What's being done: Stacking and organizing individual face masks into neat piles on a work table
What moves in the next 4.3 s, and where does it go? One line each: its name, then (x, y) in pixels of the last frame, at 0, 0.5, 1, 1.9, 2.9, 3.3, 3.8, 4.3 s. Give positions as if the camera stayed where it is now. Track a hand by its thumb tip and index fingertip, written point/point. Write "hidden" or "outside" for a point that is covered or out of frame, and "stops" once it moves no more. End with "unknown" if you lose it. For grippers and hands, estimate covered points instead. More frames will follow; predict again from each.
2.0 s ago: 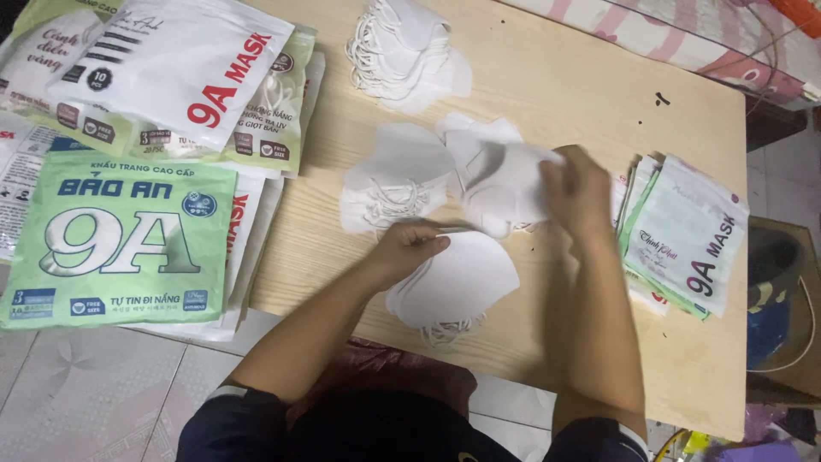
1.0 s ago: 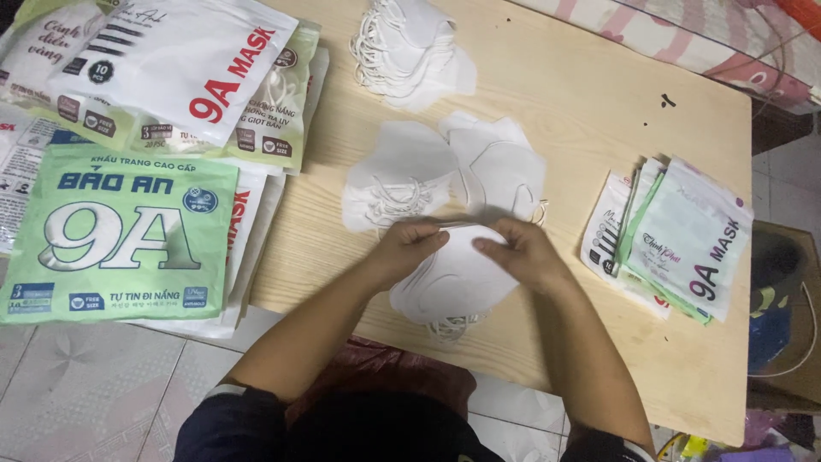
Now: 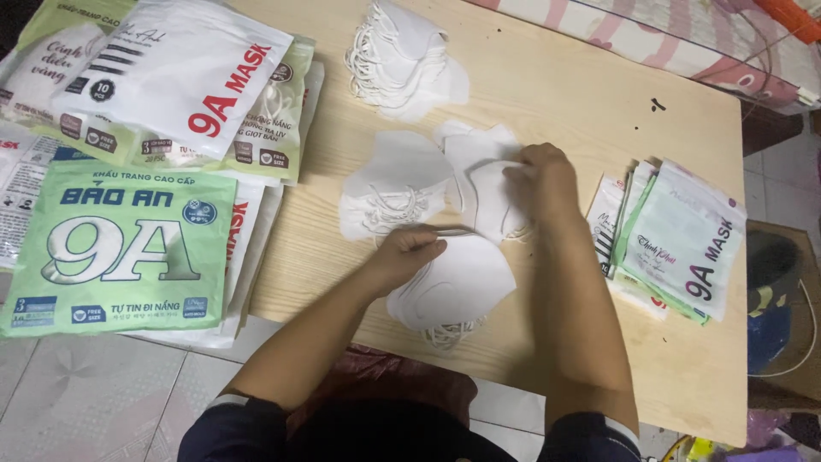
white folded face mask: (498, 195) (540, 222) (465, 275) (465, 264) (455, 280) (456, 280) (458, 278) hidden
white folded face mask: hidden hidden (484, 167) (484, 167) (475, 169) (475, 173) (545, 186) (514, 265)
left hand: (441, 242)/(446, 251) (443, 244)/(448, 247) (438, 228)/(446, 245) (436, 226)/(450, 234) (439, 241)/(443, 247) (437, 242)/(441, 250) (443, 238)/(445, 249) (439, 233)/(442, 242)
right hand: (510, 172)/(517, 159) (594, 210)/(617, 188) (495, 243)/(500, 234) (503, 226)/(508, 219) (480, 166)/(493, 142) (481, 169)/(493, 139) (593, 176)/(593, 172) (568, 258)/(560, 244)

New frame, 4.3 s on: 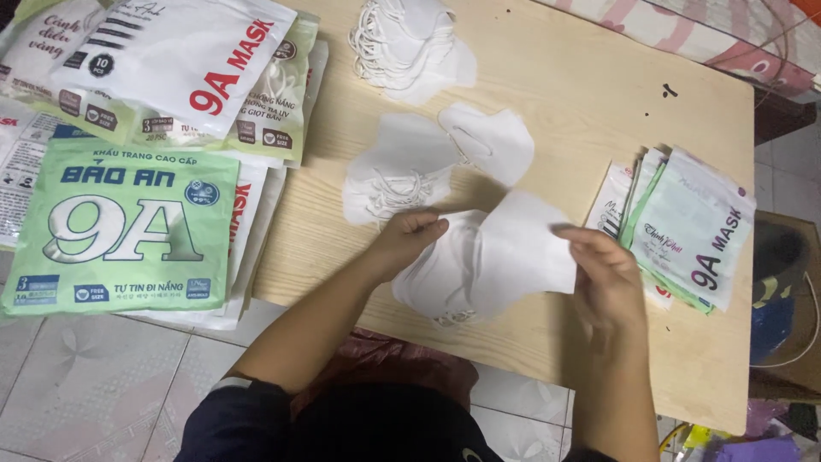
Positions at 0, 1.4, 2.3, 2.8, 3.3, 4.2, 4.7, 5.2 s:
thick stack of white face masks: (439, 269) (457, 269) (455, 266) (458, 265) (452, 267) (467, 269) (438, 258) (456, 269)
white folded face mask: (521, 252) (467, 263) (461, 263) (463, 263) hidden hidden hidden hidden
white folded face mask: (493, 142) (493, 142) (488, 139) (540, 159) (463, 260) (473, 270) hidden hidden
white folded face mask: hidden hidden hidden (490, 132) (490, 132) (503, 142) (536, 254) (467, 281)
left hand: (443, 219)/(446, 228) (448, 230)/(450, 231) (444, 231)/(447, 232) (447, 229)/(451, 230) (448, 204)/(453, 222) (448, 239)/(449, 233) (428, 220)/(441, 224) (432, 248)/(439, 238)
right hand: (576, 245)/(568, 231) (489, 218)/(488, 215) (505, 154)/(529, 138) (566, 159)/(572, 144) (487, 248)/(494, 242) (518, 158)/(530, 149) (563, 217)/(570, 206) (478, 248)/(480, 244)

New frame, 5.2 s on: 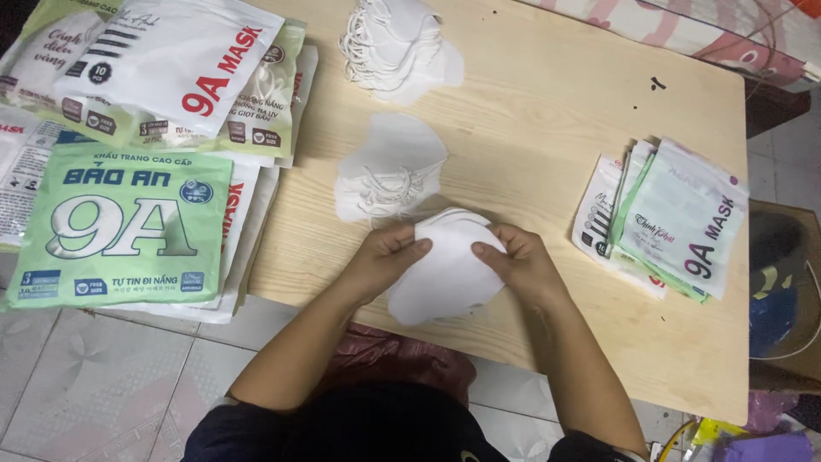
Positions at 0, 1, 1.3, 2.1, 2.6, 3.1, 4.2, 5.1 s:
thick stack of white face masks: (446, 264) (377, 265) (394, 282) (433, 274) (428, 257) (434, 249) (447, 254) (445, 243)
small stack of white face masks: hidden (501, 187) (501, 171) stops
white folded face mask: hidden hidden hidden (506, 176) (518, 215) (439, 245) (450, 255) hidden
white folded face mask: hidden hidden hidden hidden hidden (511, 172) (504, 177) (450, 240)
left hand: (423, 245)/(430, 235) (337, 231)/(351, 215) (367, 248)/(381, 236) (412, 239)/(425, 233) (423, 224)/(432, 221) (417, 215)/(431, 210) (443, 214)/(457, 210) (434, 206)/(448, 199)
right hand: (467, 243)/(470, 239) (478, 232)/(470, 204) (509, 211)/(495, 173) (516, 185)/(549, 152) (566, 188)/(571, 184) (473, 216)/(474, 216) (536, 172)/(542, 170) (488, 213)/(493, 216)

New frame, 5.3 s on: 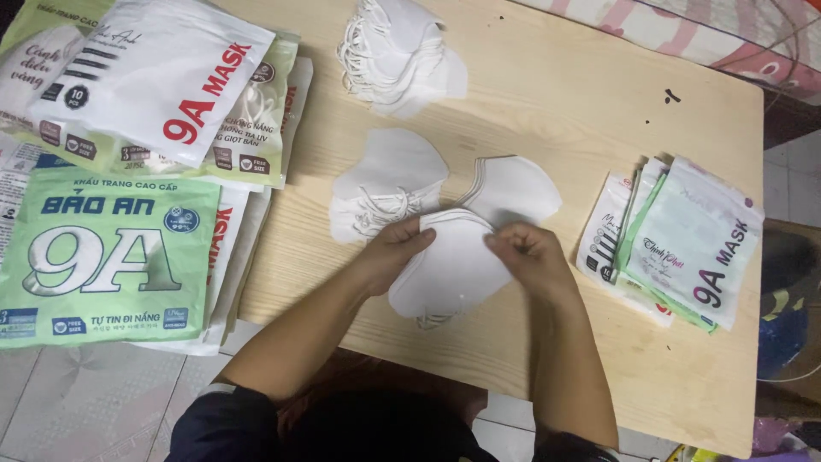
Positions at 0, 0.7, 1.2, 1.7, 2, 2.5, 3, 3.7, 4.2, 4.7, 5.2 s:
white folded face mask: (516, 189) (511, 193) (487, 260) (457, 268) (455, 273) (457, 279) (460, 280) hidden hidden hidden hidden
white folded face mask: hidden hidden hidden (511, 194) (511, 194) (511, 194) (504, 195) (471, 274) (459, 278) (458, 277) hidden
white folded face mask: hidden hidden hidden hidden hidden hidden hidden (510, 198) (510, 198) (508, 197) (515, 247)
left hand: (435, 230)/(448, 224) (442, 230)/(456, 228) (438, 230)/(451, 226) (443, 234)/(456, 225) (445, 236)/(463, 228) (448, 242)/(462, 224) (441, 252)/(462, 245) (445, 231)/(462, 240) (439, 235)/(447, 246) (439, 236)/(443, 247) (437, 231)/(446, 240)
right hand: (487, 242)/(493, 246) (536, 199)/(558, 179) (539, 235)/(540, 235) (507, 255)/(510, 257) (503, 258)/(505, 257) (515, 203)/(555, 176) (519, 208)/(556, 177) (508, 257)/(507, 263) (523, 211)/(543, 202) (519, 206)/(550, 174) (573, 228)/(574, 229)

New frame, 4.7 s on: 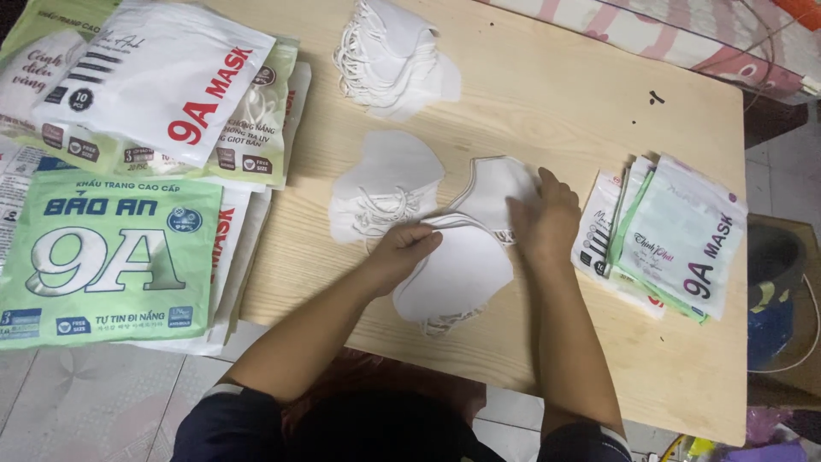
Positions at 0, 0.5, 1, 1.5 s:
white folded face mask: (502, 193) (510, 239) (452, 271) (455, 271)
left hand: (435, 233)/(439, 243) (434, 228)/(443, 236) (438, 232)/(444, 241) (439, 234)/(424, 254)
right hand: (513, 202)/(542, 170) (565, 220)/(566, 222) (493, 251)/(494, 251) (512, 195)/(540, 168)

